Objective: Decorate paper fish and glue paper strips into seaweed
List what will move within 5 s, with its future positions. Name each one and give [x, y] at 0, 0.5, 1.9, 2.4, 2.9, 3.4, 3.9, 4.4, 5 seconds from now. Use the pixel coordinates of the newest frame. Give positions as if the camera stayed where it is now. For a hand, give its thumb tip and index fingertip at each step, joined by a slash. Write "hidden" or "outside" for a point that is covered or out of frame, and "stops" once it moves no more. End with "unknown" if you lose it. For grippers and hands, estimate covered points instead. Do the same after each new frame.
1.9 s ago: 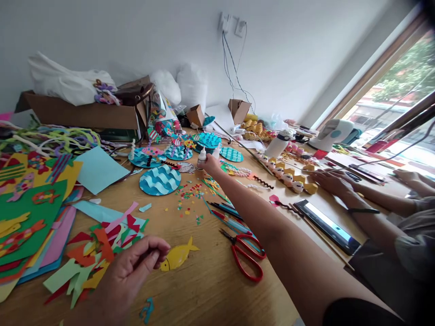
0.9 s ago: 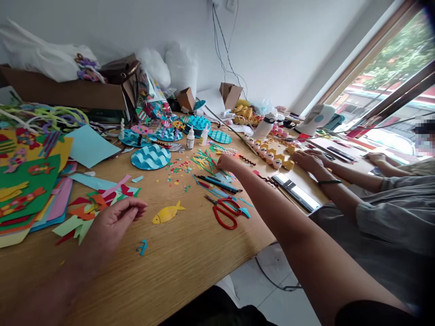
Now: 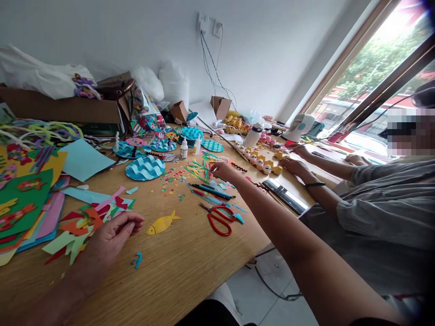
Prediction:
green paper strip: hidden hidden [173, 224] [173, 236] [167, 241] [164, 243] stops
left hand: [141, 222]/[143, 221] [142, 223]/[144, 223] [163, 203]/[157, 207] [163, 212]/[157, 215] [156, 217]/[153, 222] stops
right hand: [215, 175]/[211, 173] [213, 180]/[210, 181] [181, 225]/[171, 217] [172, 235]/[165, 235] [164, 247]/[163, 245] [162, 248]/[162, 247] stops

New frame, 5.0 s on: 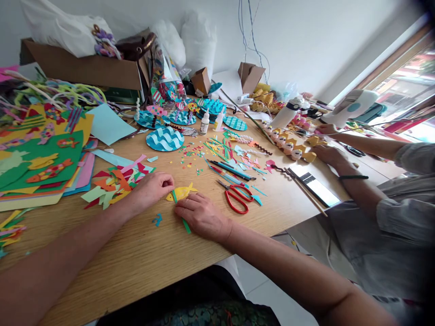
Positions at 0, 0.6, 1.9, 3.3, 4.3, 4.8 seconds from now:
green paper strip: [181, 212] [181, 212] [182, 218] [162, 210] [166, 214] [166, 213]
left hand: [174, 188]/[171, 191] [173, 188]/[171, 191] [171, 224]/[183, 221] [154, 209]/[172, 205] [157, 215]/[165, 218] [160, 198]/[167, 200]
right hand: [179, 215]/[177, 215] [179, 214]/[177, 214] [183, 192]/[175, 185] [184, 190]/[177, 183] [195, 198]/[195, 195] [197, 199]/[197, 197]

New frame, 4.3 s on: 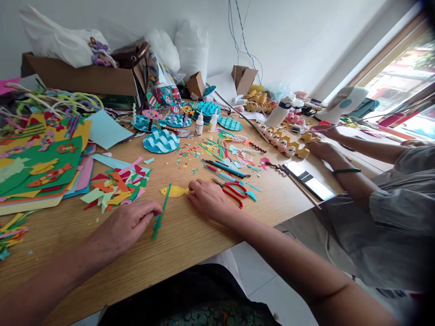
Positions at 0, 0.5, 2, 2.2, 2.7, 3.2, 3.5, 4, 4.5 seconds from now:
green paper strip: [162, 212] [162, 211] [175, 213] stops
left hand: [153, 213]/[161, 215] [156, 196]/[163, 199] [164, 181]/[172, 184] [165, 181]/[172, 184] [165, 182]/[171, 183] [166, 194]/[170, 196] [159, 198]/[170, 195] stops
right hand: [190, 196]/[191, 193] [192, 197]/[192, 195] [175, 196]/[168, 188] [175, 198]/[168, 189] [183, 209]/[175, 201] [228, 155]/[224, 155] [221, 144]/[217, 143] [217, 144]/[216, 143] [224, 142]/[221, 141]

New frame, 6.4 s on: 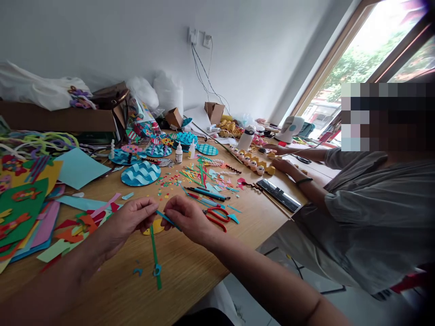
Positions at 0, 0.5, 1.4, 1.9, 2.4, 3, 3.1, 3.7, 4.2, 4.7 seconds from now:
blue paper strip: [168, 219] [163, 231] [156, 234] stops
left hand: [161, 204]/[154, 217] [163, 216]/[153, 225] [157, 218]/[152, 221] stops
right hand: [165, 213]/[166, 214] [166, 233]/[158, 235] [160, 246]/[159, 247] [157, 247]/[161, 249] [157, 248]/[161, 249] stops

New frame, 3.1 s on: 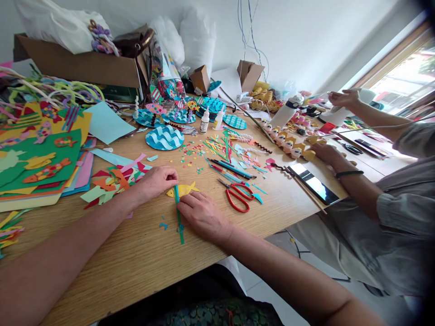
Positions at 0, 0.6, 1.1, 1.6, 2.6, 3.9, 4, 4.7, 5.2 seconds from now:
left hand: [177, 182]/[176, 185] [177, 182]/[176, 185] [176, 183]/[176, 186] [178, 183]/[175, 186] [176, 182]/[176, 184] [168, 216]/[181, 211] [167, 216]/[180, 211] [161, 224]/[182, 217] [182, 212]/[178, 222]
right hand: [181, 211]/[183, 212] [181, 211]/[183, 213] [181, 211]/[182, 213] [181, 211]/[182, 214] [183, 220]/[184, 221] [178, 192]/[173, 191] [178, 190]/[173, 188] [180, 176]/[175, 175] [216, 165]/[212, 168]

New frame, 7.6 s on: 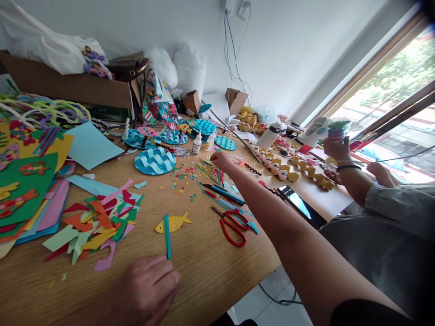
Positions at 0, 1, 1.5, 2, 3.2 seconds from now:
left hand: [174, 283]/[180, 290] [171, 276]/[179, 279] [161, 251]/[166, 253] [163, 256]/[167, 256] [154, 243]/[157, 244]

